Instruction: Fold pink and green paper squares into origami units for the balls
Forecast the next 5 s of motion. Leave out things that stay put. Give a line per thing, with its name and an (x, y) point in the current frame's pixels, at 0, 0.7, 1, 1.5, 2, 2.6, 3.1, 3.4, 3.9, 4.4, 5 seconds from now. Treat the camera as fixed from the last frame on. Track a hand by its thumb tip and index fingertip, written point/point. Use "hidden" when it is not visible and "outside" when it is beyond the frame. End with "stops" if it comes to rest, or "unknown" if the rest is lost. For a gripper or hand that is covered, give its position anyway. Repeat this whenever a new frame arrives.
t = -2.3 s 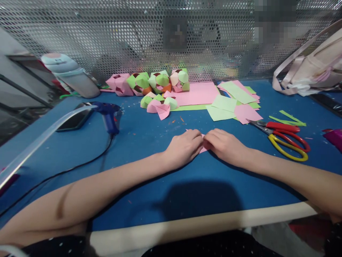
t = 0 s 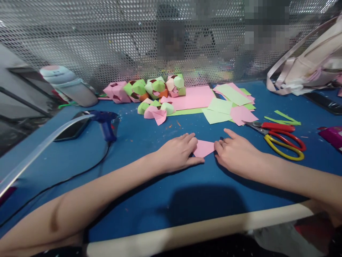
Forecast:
pink paper square: (203, 148) (200, 135) (199, 136) (198, 138) (199, 145) (198, 147) (199, 146) (206, 143) (199, 136) (196, 137) (200, 142)
left hand: (204, 162)/(194, 147) (190, 137)/(186, 141) (191, 137)/(190, 134) (187, 137)/(189, 135) (186, 137)/(187, 137) (188, 138)/(198, 139) (182, 139)/(184, 139) (184, 141)/(195, 130) (198, 135)/(200, 131) (198, 135)/(199, 129) (188, 136)/(191, 132)
right hand: (221, 153)/(219, 148) (209, 133)/(211, 115) (208, 137)/(209, 118) (210, 139)/(204, 121) (212, 141)/(199, 130) (209, 141)/(198, 139) (214, 139)/(210, 141) (215, 134)/(205, 129) (209, 134)/(208, 117) (207, 135)/(207, 118) (210, 138)/(203, 124)

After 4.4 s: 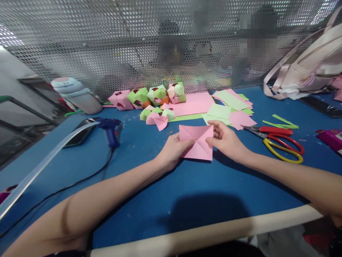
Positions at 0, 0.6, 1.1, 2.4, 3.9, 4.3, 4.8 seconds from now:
pink paper square: (196, 142) (200, 147) (196, 153) (199, 139) (203, 151) (204, 153) (203, 155)
left hand: (198, 140)/(199, 134) (189, 141)/(191, 137) (190, 145)/(197, 145) unknown
right hand: (207, 140)/(207, 123) (209, 143)/(202, 129) (208, 151)/(196, 144) (207, 142)/(207, 141) (206, 135)/(204, 141) (204, 139)/(206, 140) (203, 143)/(204, 148)

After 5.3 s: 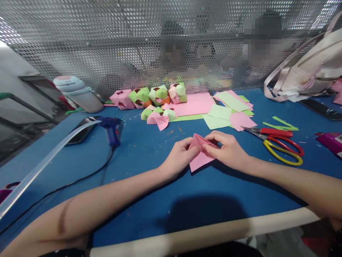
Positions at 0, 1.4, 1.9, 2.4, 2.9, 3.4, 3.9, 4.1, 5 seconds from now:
left hand: (202, 147)/(205, 146) (198, 150)/(201, 150) (195, 149)/(202, 146) (201, 148)/(200, 146) (202, 148)/(200, 148) (202, 145)/(204, 144) (202, 147)/(205, 146) (201, 145)/(203, 146) (199, 151)/(199, 151)
right hand: (206, 145)/(204, 146) (207, 149)/(204, 148) (208, 150)/(202, 152) (206, 152)/(199, 152) (203, 149)/(202, 151) (206, 144)/(204, 147) (206, 146)/(202, 149) (204, 148)/(202, 144) (203, 151)/(201, 148)

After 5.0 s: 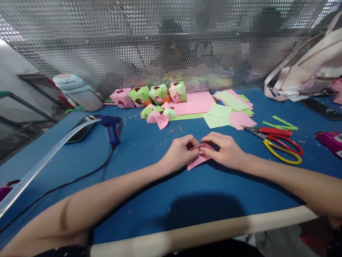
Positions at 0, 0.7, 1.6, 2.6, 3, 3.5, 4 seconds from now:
pink paper square: (199, 156) (199, 151) (203, 154) (203, 151) (203, 154) (202, 153) (203, 151)
left hand: (199, 149)/(199, 150) (195, 146)/(193, 143) (199, 148)/(196, 145) (198, 147)/(195, 146) (199, 147)/(196, 145) (201, 146)/(196, 144) (199, 144)/(198, 142)
right hand: (203, 149)/(201, 147) (205, 143)/(208, 141) (206, 145)/(204, 148) (205, 144)/(205, 139) (207, 145)/(204, 147) (205, 146)/(202, 147) (201, 149)/(199, 142)

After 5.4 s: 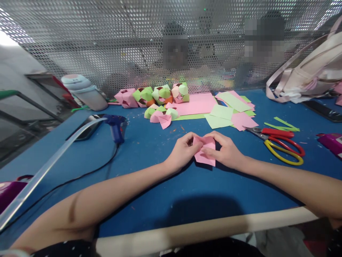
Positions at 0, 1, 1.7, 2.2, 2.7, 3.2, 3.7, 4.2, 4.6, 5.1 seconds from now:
right hand: (204, 147)/(203, 141) (213, 130)/(210, 144) (203, 145)/(204, 145) (205, 141)/(206, 142) (205, 141)/(207, 144) (206, 143)/(207, 145) (207, 143)/(206, 143) (207, 143)/(205, 143) (207, 142)/(206, 143) (206, 143)/(204, 146)

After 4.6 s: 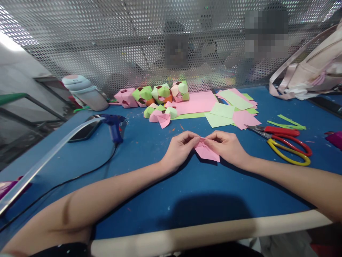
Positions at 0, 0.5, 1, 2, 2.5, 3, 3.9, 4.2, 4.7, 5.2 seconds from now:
pink paper square: (206, 150) (208, 153) (205, 146) (203, 144) (203, 147) (201, 144) (201, 148) stops

